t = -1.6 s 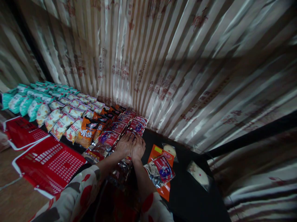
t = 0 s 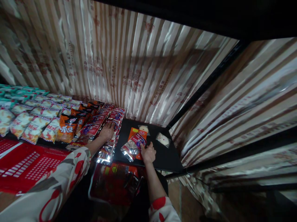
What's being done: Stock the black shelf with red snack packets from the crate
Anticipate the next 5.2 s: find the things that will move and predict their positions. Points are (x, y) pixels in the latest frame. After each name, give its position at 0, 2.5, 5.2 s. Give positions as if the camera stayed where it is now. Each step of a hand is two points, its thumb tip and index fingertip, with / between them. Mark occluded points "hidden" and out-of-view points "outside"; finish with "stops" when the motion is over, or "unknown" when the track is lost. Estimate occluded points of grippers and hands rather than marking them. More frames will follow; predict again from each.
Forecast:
red and silver snack packet: (133, 146) (125, 165) (111, 131)
left hand: (114, 130)/(114, 124) (114, 129)/(115, 123) (110, 122)/(113, 121)
right hand: (143, 144)/(151, 141) (131, 172)/(133, 163) (114, 134)/(115, 132)

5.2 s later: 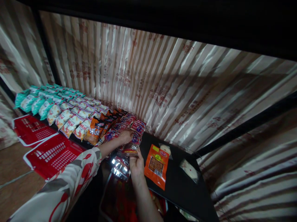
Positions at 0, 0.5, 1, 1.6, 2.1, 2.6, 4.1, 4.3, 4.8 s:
left hand: (132, 134)/(134, 134) (133, 139)/(136, 139) (132, 143)/(132, 144) (134, 145)/(134, 139) (136, 149)/(138, 140) stops
right hand: (137, 149)/(137, 147) (133, 152)/(134, 150) (132, 154)/(136, 151) (132, 159)/(133, 154) (132, 162)/(132, 157) (132, 164)/(131, 159) outside/(145, 214) outside/(146, 220) (152, 218)/(147, 219)

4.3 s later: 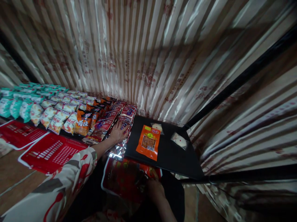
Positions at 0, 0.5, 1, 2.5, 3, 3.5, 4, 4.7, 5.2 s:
red and silver snack packet: (141, 182) (143, 182) (138, 178) (137, 154) (141, 141) (142, 141) (142, 143) (143, 146) (143, 146)
right hand: (150, 187)/(145, 186) (149, 184)/(145, 185) (144, 189)/(142, 191) (150, 146)/(150, 143) (148, 143)/(151, 139) (144, 145)/(151, 142) (145, 149)/(153, 143) (149, 151)/(151, 151) (149, 153)/(152, 153)

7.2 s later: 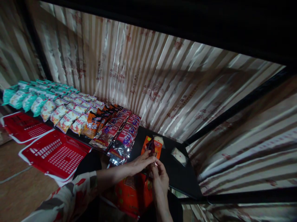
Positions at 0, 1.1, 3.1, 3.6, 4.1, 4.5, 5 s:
red and silver snack packet: (150, 155) (137, 167) (138, 164) (133, 151) (124, 144) stops
left hand: (155, 158)/(152, 152) (141, 158)/(142, 159) (121, 163)/(124, 165) (114, 170)/(117, 170) (112, 167)/(118, 166) (118, 162)/(121, 156) (117, 163)/(120, 153)
right hand: (152, 163)/(153, 159) (144, 166)/(142, 162) (144, 162)/(142, 161) (139, 147)/(138, 149) (131, 140)/(131, 142) (130, 139)/(129, 141) (127, 140)/(126, 141)

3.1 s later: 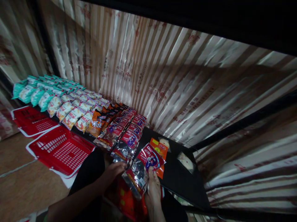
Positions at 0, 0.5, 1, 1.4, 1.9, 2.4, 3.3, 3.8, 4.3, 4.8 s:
red and silver snack packet: (143, 169) (138, 154) (128, 146) (127, 146) (127, 145) (128, 145) (126, 145) (126, 146) (125, 149) (124, 149)
left hand: (125, 166)/(128, 168) (118, 174)/(121, 173) (117, 170)/(122, 169) (122, 165)/(126, 159) (121, 166)/(125, 156) (124, 165)/(126, 155) (123, 162)/(126, 155) (117, 168)/(121, 158) (115, 169)/(114, 157) (123, 168)/(128, 161)
right hand: (150, 168)/(147, 166) (145, 151)/(143, 152) (137, 142)/(136, 144) (135, 142)/(133, 143) (132, 142)/(131, 143) (132, 142)/(134, 142) (123, 142)/(124, 135) stops

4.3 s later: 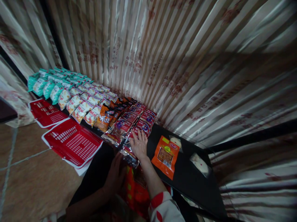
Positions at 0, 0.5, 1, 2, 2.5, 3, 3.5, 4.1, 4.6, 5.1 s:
left hand: (123, 166)/(122, 154) (131, 167)/(136, 159) (132, 159)/(132, 154) (134, 156)/(134, 149) (133, 155)/(134, 146) (134, 153)/(132, 141) (133, 152)/(135, 142) (133, 151)/(133, 140) (135, 152)/(134, 140) (136, 152)/(136, 141)
right hand: (131, 138)/(132, 131) (131, 139)/(132, 132) (132, 138)/(132, 132) (135, 138)/(133, 131) (143, 145)/(149, 139) (142, 149)/(149, 143) (141, 149)/(147, 143) (143, 148)/(147, 141) (145, 147)/(143, 142) (142, 146)/(145, 141)

